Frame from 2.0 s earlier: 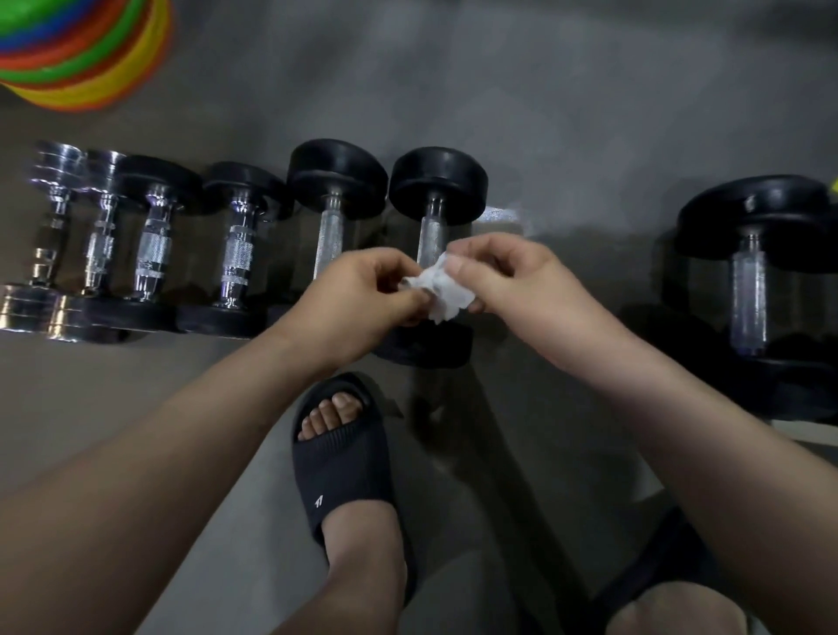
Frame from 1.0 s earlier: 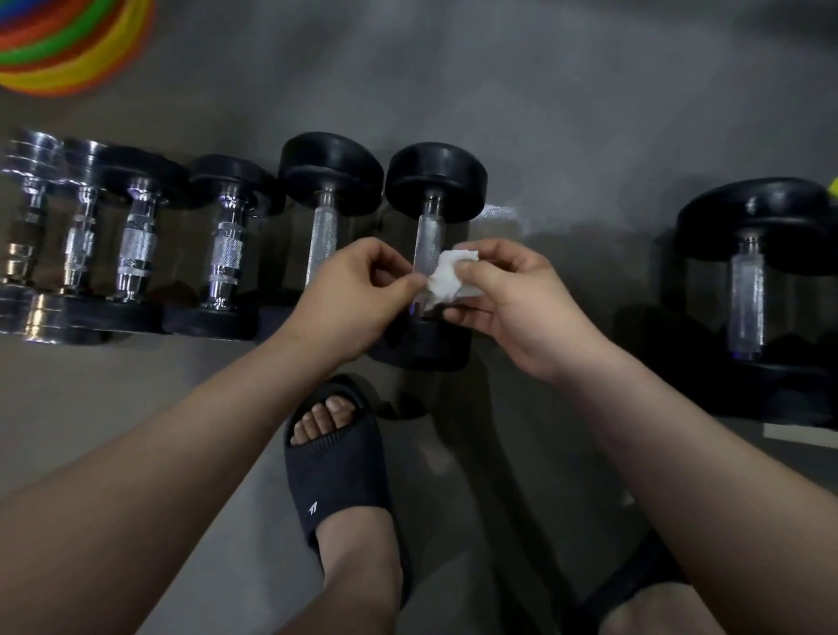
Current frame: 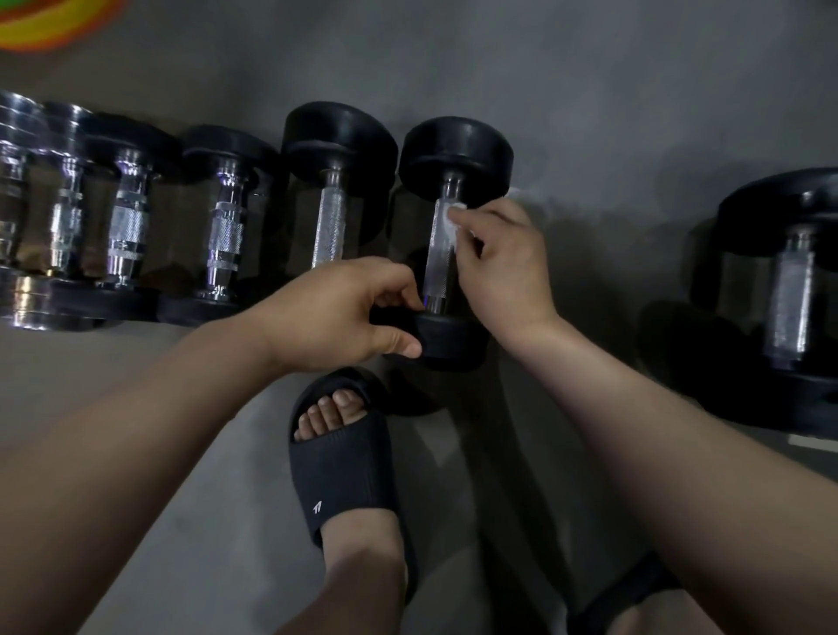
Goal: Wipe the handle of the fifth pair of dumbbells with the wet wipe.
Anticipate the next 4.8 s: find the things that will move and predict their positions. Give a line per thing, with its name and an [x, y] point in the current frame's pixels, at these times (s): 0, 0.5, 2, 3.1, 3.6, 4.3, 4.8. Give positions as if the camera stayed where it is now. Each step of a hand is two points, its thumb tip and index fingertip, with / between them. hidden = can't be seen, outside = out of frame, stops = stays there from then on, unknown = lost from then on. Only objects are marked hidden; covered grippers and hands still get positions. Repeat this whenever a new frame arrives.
white wet wipe: [454, 221] [457, 203] [455, 233] [442, 226] [452, 263] [456, 267] [462, 235]
right hand: [461, 226]/[450, 211] [466, 215]/[454, 205] [460, 234]/[451, 232] [447, 237]/[441, 238] [451, 258]/[438, 249] [452, 266]/[449, 265] [466, 235]/[464, 242]

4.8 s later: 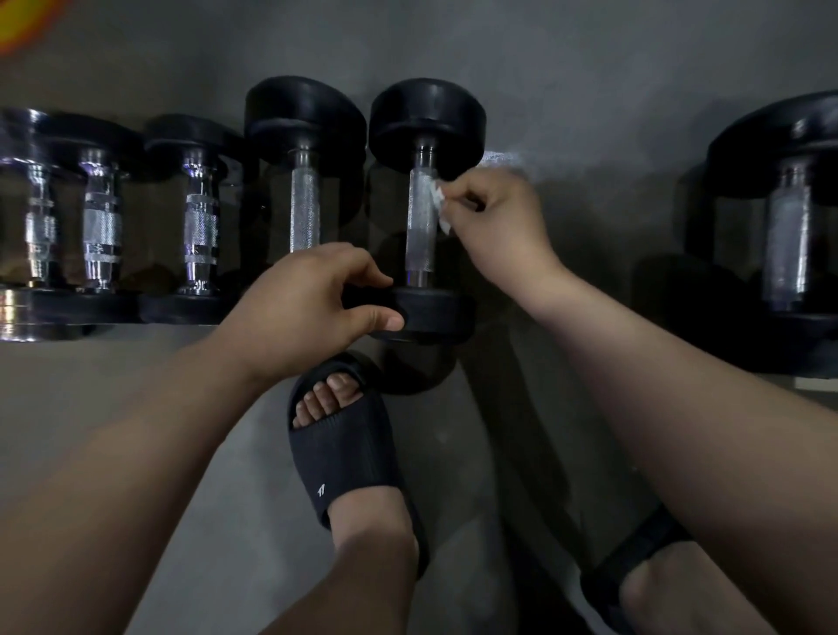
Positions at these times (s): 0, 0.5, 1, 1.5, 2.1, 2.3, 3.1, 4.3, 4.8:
white wet wipe: [440, 204] [430, 227] [429, 192] [455, 187] [478, 191] [480, 169] [488, 199] [489, 281] [504, 249]
small black dumbbell with chrome handle: [422, 219] [421, 218] [423, 217] [447, 220] [473, 220] [473, 219] [482, 221] [490, 220] [495, 221]
left hand: [400, 319]/[389, 282] [399, 319]/[387, 282] [410, 317]/[396, 284] [412, 338]/[445, 280] [472, 343]/[451, 282] [456, 338]/[448, 277] [474, 340]/[454, 285] [467, 334]/[468, 283] [482, 329]/[466, 287]
right hand: [444, 204]/[442, 211] [435, 223]/[425, 221] [435, 203]/[422, 198] [461, 183]/[449, 177] [482, 201]/[473, 201] [486, 174]/[477, 180] [490, 207]/[478, 204] [505, 282]/[483, 287] [504, 245]/[487, 239]

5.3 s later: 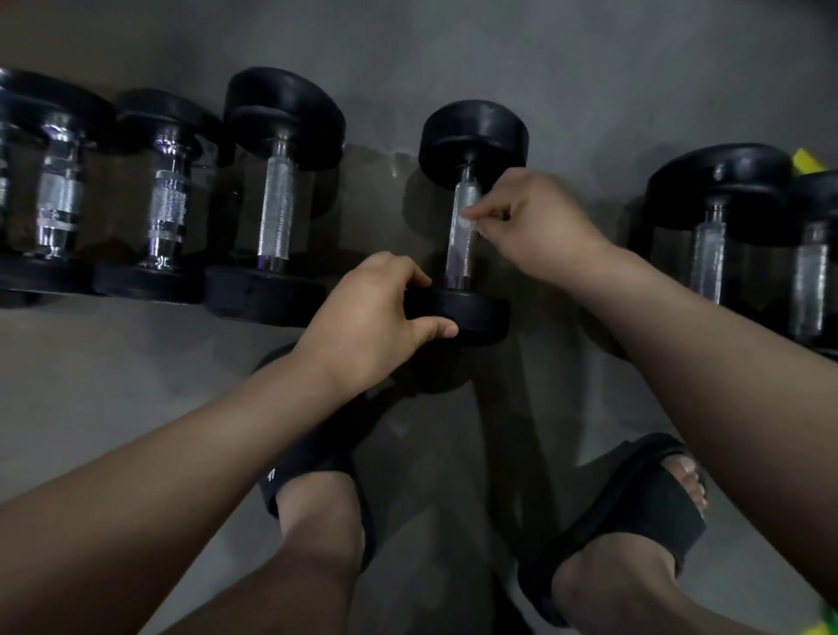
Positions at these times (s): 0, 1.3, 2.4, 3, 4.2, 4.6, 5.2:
white wet wipe: [467, 219] [487, 243] [511, 200] [521, 193] [509, 286] [549, 232] [550, 211]
small black dumbbell with chrome handle: [462, 227] [487, 231] [505, 234] [504, 233] [522, 252] [546, 255] [550, 237]
left hand: [455, 328]/[425, 283] [461, 319]/[460, 289] [465, 321]/[492, 303] [464, 319]/[484, 310] [480, 367]/[490, 311] [507, 376]/[531, 325] [522, 325]/[550, 320]
right hand: [478, 218]/[462, 210] [495, 244]/[482, 238] [528, 212]/[509, 197] [526, 203]/[511, 189] [524, 286]/[507, 283] [564, 235]/[551, 227] [556, 206]/[563, 207]

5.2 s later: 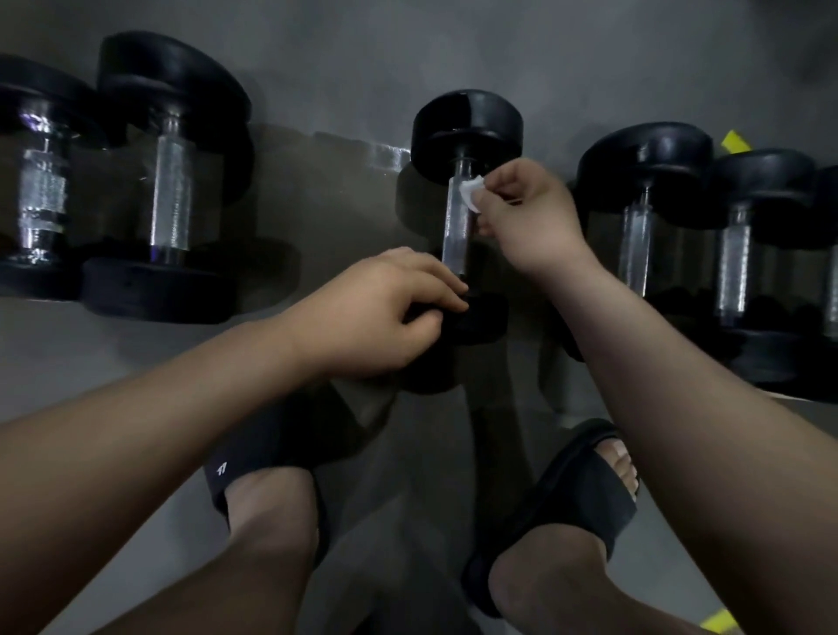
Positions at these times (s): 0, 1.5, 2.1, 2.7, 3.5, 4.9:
white wet wipe: [471, 194] [467, 220] [466, 234] [470, 284] [493, 234] [503, 225]
small black dumbbell with chrome handle: [458, 220] [471, 225] [466, 225] [474, 225] [480, 228] [495, 230]
left hand: [431, 315]/[465, 309] [422, 323]/[463, 287] [415, 330]/[458, 291] [409, 328]/[444, 318] [423, 335]/[457, 322] [446, 367]/[492, 318]
right hand: [476, 188]/[484, 189] [474, 224]/[465, 219] [467, 234]/[464, 231] [482, 279]/[466, 284] [495, 227]/[494, 230] [504, 221]/[502, 230]

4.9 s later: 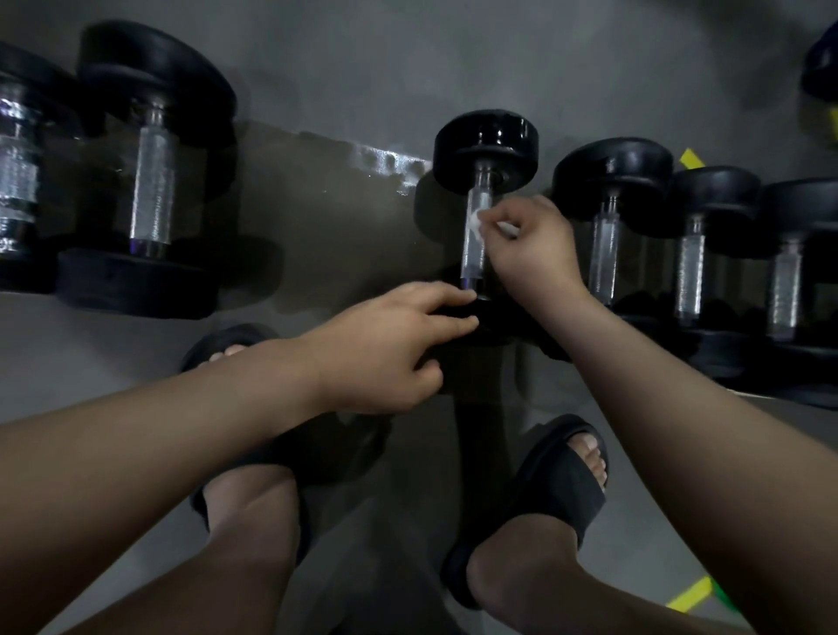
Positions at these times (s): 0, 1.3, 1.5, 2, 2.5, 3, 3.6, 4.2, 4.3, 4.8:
white wet wipe: [483, 225] [516, 215] [502, 285] [495, 283] [495, 253] [499, 227] [491, 212] [484, 275] [489, 266] [534, 260]
small black dumbbell with chrome handle: [478, 229] [506, 235] stops
left hand: [431, 360]/[474, 313] [446, 355]/[487, 313] [444, 352]/[486, 314] [445, 357]/[484, 315] [440, 349]/[485, 314] [448, 332]/[484, 315] [444, 356]/[495, 312] [440, 358]/[494, 311] [439, 356]/[494, 310] [458, 297]/[475, 279]
right hand: [485, 221]/[483, 230] [516, 217]/[511, 215] [512, 284]/[509, 286] [509, 279]/[491, 288] [508, 273]/[499, 277] [521, 238]/[497, 220] [521, 224]/[481, 189] [525, 283]/[473, 271] [533, 260]/[472, 251] [537, 261]/[524, 261]

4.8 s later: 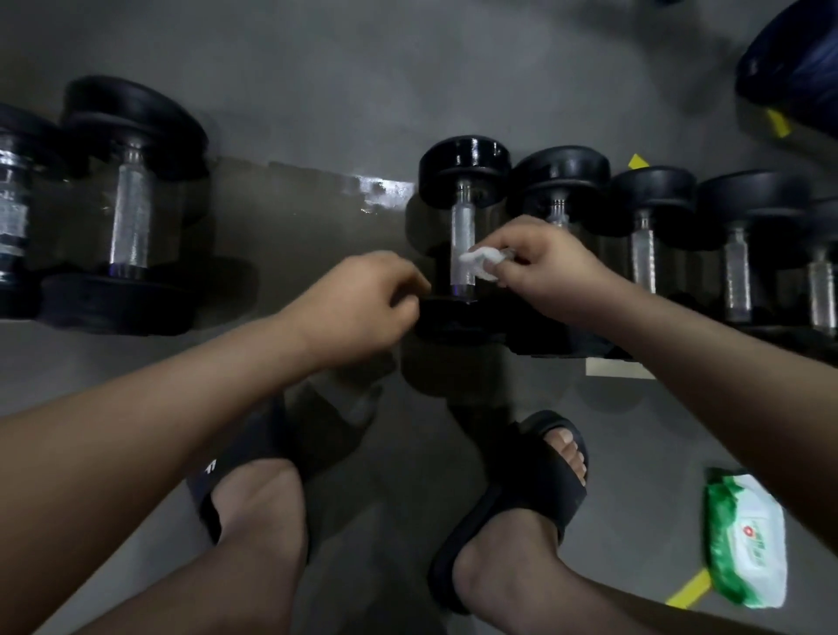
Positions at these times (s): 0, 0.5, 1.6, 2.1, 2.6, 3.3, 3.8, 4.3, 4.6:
white wet wipe: [483, 261] [432, 261] [486, 243] [472, 231] [483, 209] [482, 222] [484, 223] hidden hidden
left hand: [412, 298]/[428, 281] [419, 263]/[428, 260] [476, 249]/[468, 247] [473, 235]/[479, 211] [471, 220]/[488, 206] [454, 238]/[488, 229] [447, 240]/[485, 218] [471, 240]/[494, 223] [474, 220]/[488, 204]
right hand: [486, 261]/[474, 262] [514, 258]/[511, 266] [503, 281]/[524, 294] [504, 281]/[523, 287] [504, 281]/[524, 288] [494, 303]/[524, 307] [488, 312]/[516, 302] stops

